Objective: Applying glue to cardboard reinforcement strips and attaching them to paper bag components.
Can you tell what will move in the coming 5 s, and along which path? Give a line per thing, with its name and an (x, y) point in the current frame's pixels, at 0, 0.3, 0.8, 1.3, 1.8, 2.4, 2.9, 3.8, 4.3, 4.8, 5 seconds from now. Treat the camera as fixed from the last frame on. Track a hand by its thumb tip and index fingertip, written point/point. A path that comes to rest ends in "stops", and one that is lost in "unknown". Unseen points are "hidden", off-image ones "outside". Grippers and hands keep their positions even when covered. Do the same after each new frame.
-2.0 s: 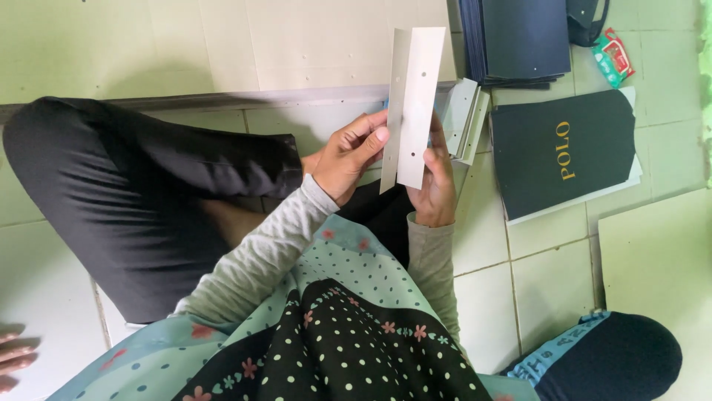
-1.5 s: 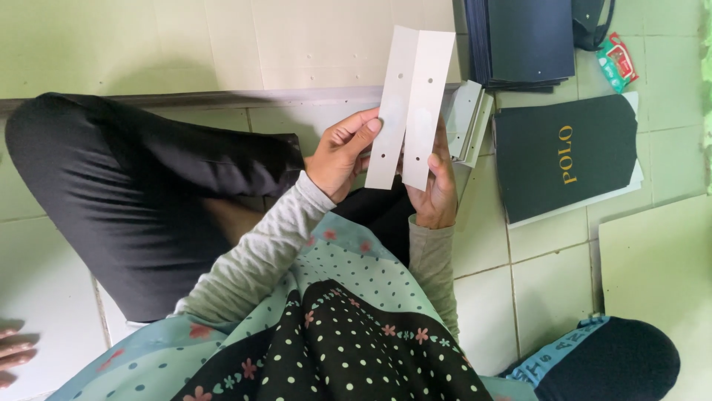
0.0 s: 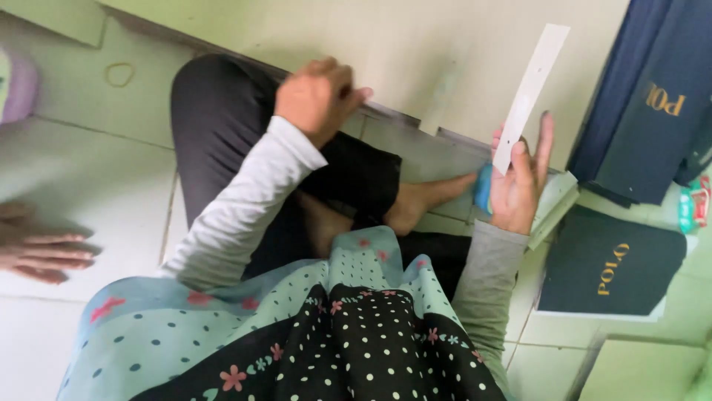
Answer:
white cardboard strip with two holes and a blue smudge: (531, 98) (383, 27) (242, 21) (226, 21) (223, 16) (217, 12) (227, 17) (220, 11) (221, 25) stops
left hand: (368, 93)/(340, 93) (140, 81)/(107, 36) (180, 44)/(170, 17) (181, 42)/(195, 14) (182, 50)/(194, 21) (167, 32)/(178, 19) (162, 24)/outside (145, 9)/(112, 6) (181, 28)/(183, 37) (184, 26)/(180, 38) (187, 26)/(180, 38)
right hand: (521, 145)/(548, 118) (388, 79)/(443, 47) (273, 51)/outside (257, 51)/outside (255, 49)/outside (253, 46)/outside (260, 49)/outside (249, 44)/outside (247, 54)/outside stops

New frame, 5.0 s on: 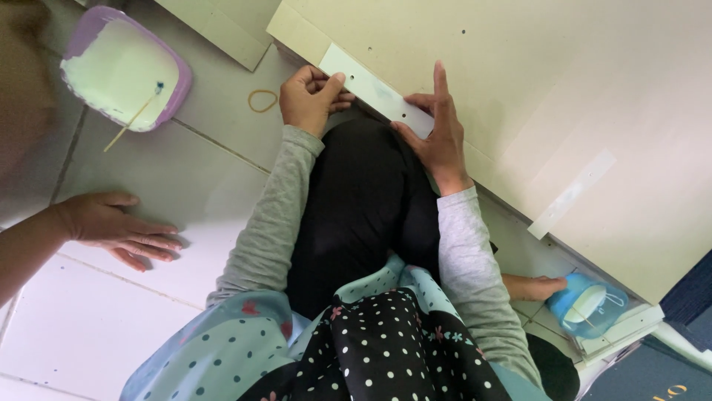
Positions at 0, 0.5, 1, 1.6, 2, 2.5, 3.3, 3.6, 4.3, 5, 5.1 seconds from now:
white cardboard strip with two holes and a blue smudge: (376, 90) (377, 92) (379, 91) (381, 91) (380, 90) (380, 92) (381, 95) (383, 98) (385, 99) (388, 100) (381, 97)
left hand: (342, 75)/(332, 85) (343, 74)/(332, 86) (345, 74)/(332, 86) (346, 75)/(331, 88) (346, 76)/(336, 81) (347, 77)/(334, 84) (358, 77)/(294, 14) (354, 76)/(355, 85) (373, 97)/(355, 85) stops
right hand: (392, 121)/(442, 70) (394, 131)/(450, 79) (404, 130)/(459, 82) (402, 130)/(456, 81) (404, 132)/(450, 85) (407, 134)/(419, 114) (411, 133)/(417, 124) (413, 134)/(417, 125) (421, 133)/(417, 125) (428, 135)/(430, 103) (397, 116)/(392, 83)

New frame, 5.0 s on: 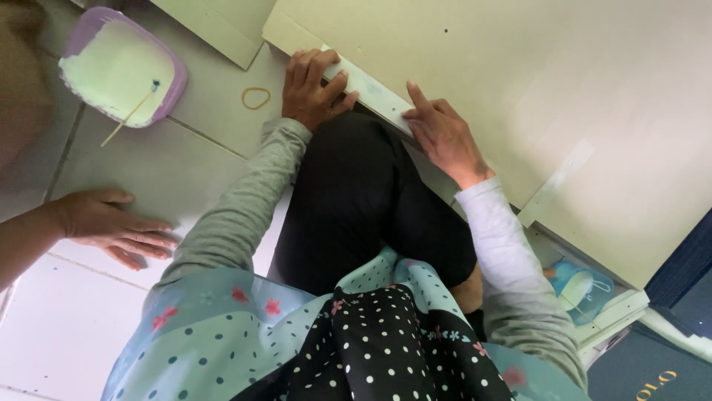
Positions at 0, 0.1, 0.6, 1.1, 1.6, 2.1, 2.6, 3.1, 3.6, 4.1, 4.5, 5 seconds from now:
white cardboard strip with two holes and a blue smudge: (369, 90) (363, 87) (370, 92) (370, 94) (369, 97) (372, 94) (369, 90) (371, 88) (457, 79) (651, 292) outside (544, 370)
left hand: (358, 89)/(340, 78) (358, 91)/(341, 79) (359, 89)/(340, 79) (358, 90)/(341, 80) (359, 90)/(340, 79) (359, 90)/(340, 79) (351, 85)/(337, 60) (341, 90)/(312, 31) (359, 90)/(357, 54) (495, 205)/(484, 190) (507, 193)/(496, 191) (516, 212)/(513, 208)
right hand: (410, 125)/(408, 91) (379, 107)/(371, 72) (393, 91)/(415, 39) (372, 89)/(413, 18) (354, 82)/(400, 7) (363, 66)/outside (401, 128)/(413, 85) (408, 126)/(428, 81) (458, 157)/(481, 121) (600, 338)/(617, 315) outside (535, 390)/(527, 391)

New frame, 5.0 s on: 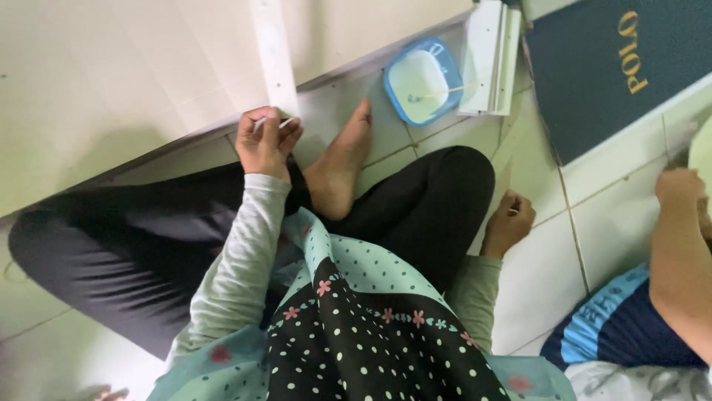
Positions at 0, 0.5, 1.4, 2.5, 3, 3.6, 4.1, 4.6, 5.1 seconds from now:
white cardboard strip with two holes: (275, 53) (308, 76) (103, 170) outside outside (32, 179) (51, 184) (56, 182) (50, 184)
left hand: (275, 112)/(271, 111) (299, 152)/(310, 147) (162, 235)/(179, 209) (32, 214)/outside (20, 248)/(23, 204) (35, 214)/outside (58, 203)/(6, 186) (58, 199)/(16, 183) (47, 195)/(17, 184)
right hand: (512, 190)/(512, 196) (297, 162)/(305, 128) outside (32, 161)/outside (42, 166)/outside (98, 175)/(9, 125) (91, 188)/(20, 136) (97, 185)/(16, 136) (82, 194)/(10, 135)

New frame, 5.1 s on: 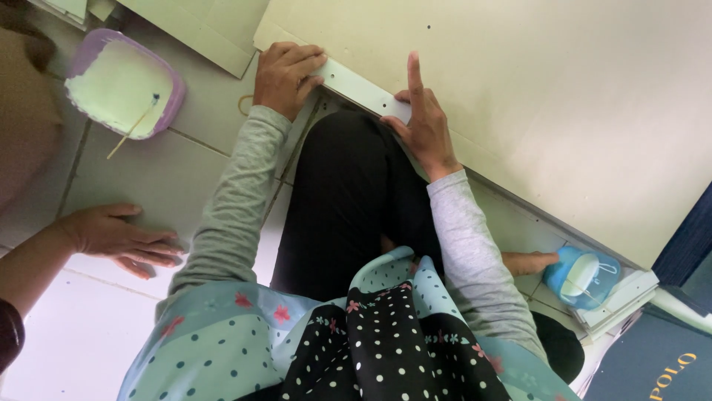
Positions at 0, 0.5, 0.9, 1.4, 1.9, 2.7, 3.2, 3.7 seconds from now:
left hand: (323, 78)/(324, 55) (307, 85)/(303, 63) (293, 86)/(299, 70) (290, 125)/(292, 106) (310, 91)/(320, 70) (301, 92)/(320, 72) (310, 88)/(321, 73) (309, 89)/(323, 73)
right hand: (374, 120)/(415, 62) (377, 119)/(415, 59) (376, 123)/(418, 63) (386, 125)/(419, 70) (386, 127)/(420, 69) (392, 123)/(395, 115) stops

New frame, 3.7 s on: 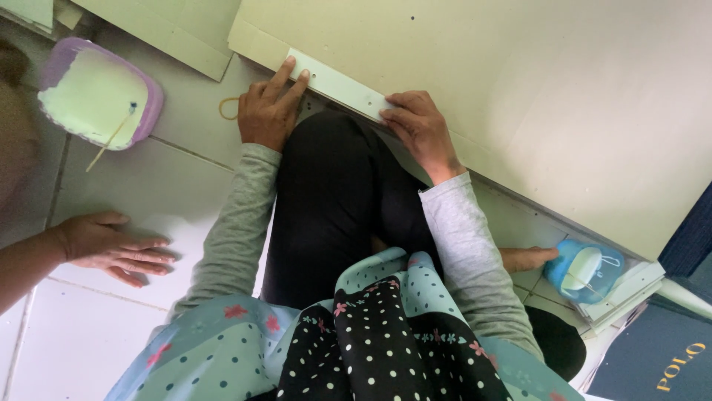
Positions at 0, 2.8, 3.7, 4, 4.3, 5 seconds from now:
white cardboard strip with two holes: hidden hidden (633, 308) (635, 317) (642, 334) (627, 296)
white cardboard strip with two holes: hidden hidden hidden (656, 313) (620, 305) (652, 246)
thin wooden glue stick: (585, 284) (585, 284) hidden hidden hidden (596, 293)
left hand: (294, 89)/(306, 73) (445, 113)/(446, 98) (647, 324)/(637, 305) (655, 331)/(643, 312) (618, 306)/(620, 290) (643, 242)/(624, 247)
right hand: (382, 120)/(382, 114) (615, 323)/(622, 323) (641, 341)/(644, 329) (646, 351)/(640, 335) (649, 369)/(640, 350) (618, 312)/(623, 301)

